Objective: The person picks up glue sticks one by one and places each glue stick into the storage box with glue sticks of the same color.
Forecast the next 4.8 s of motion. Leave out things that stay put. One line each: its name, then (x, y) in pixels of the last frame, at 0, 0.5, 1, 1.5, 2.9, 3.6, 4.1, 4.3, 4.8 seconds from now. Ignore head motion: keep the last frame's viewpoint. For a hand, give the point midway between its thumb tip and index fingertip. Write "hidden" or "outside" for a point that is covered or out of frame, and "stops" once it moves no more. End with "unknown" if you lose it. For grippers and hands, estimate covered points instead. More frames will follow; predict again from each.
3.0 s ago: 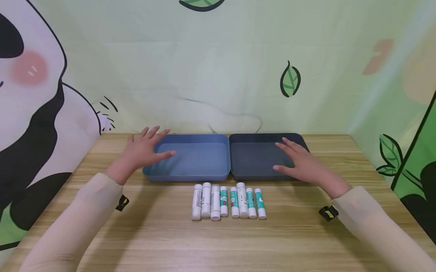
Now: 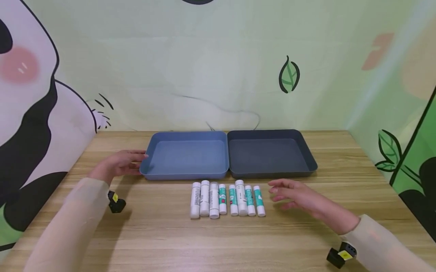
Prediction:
small green and white glue stick: (259, 201) (259, 201) (259, 201) (259, 201) (260, 202) (263, 199) (269, 183) (273, 171) (279, 152)
right hand: (264, 183) (265, 182) (261, 183) (259, 187) (252, 190) (255, 187) (260, 172) (264, 160) (269, 142)

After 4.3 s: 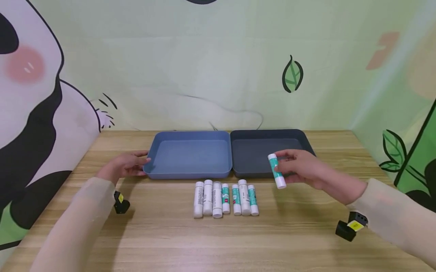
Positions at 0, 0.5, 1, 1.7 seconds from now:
small green and white glue stick: (277, 171) (283, 152) (289, 130) (281, 107)
right hand: (267, 160) (273, 142) (278, 121) (271, 102)

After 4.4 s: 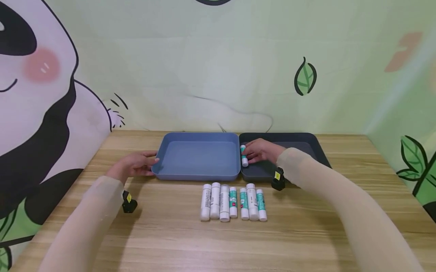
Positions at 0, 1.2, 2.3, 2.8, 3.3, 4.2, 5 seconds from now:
right hand: (238, 150) (239, 149) (251, 146) (257, 173) (260, 187) (259, 192) (256, 193)

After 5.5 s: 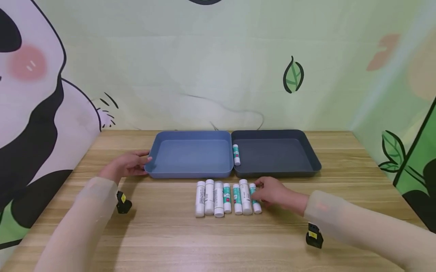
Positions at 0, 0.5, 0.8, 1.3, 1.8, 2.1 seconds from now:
small green and white glue stick: (255, 199) (257, 196) (258, 188) (263, 158) (264, 134) (264, 118)
right hand: (248, 188) (249, 185) (250, 177) (254, 149) (255, 127) (255, 113)

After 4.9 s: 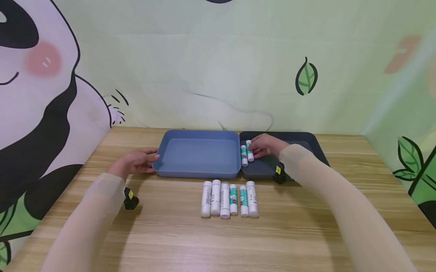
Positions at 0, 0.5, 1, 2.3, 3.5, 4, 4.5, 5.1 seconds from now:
right hand: (244, 145) (244, 147) (243, 147) (257, 141) (253, 185) (250, 186) stops

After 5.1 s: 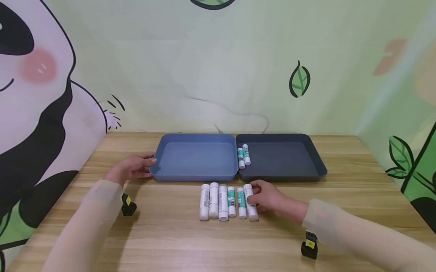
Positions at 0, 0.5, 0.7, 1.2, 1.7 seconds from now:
large white glue stick: (251, 202) (254, 197) (255, 191) (258, 150) (245, 116)
right hand: (244, 188) (247, 183) (248, 177) (251, 140) (240, 110)

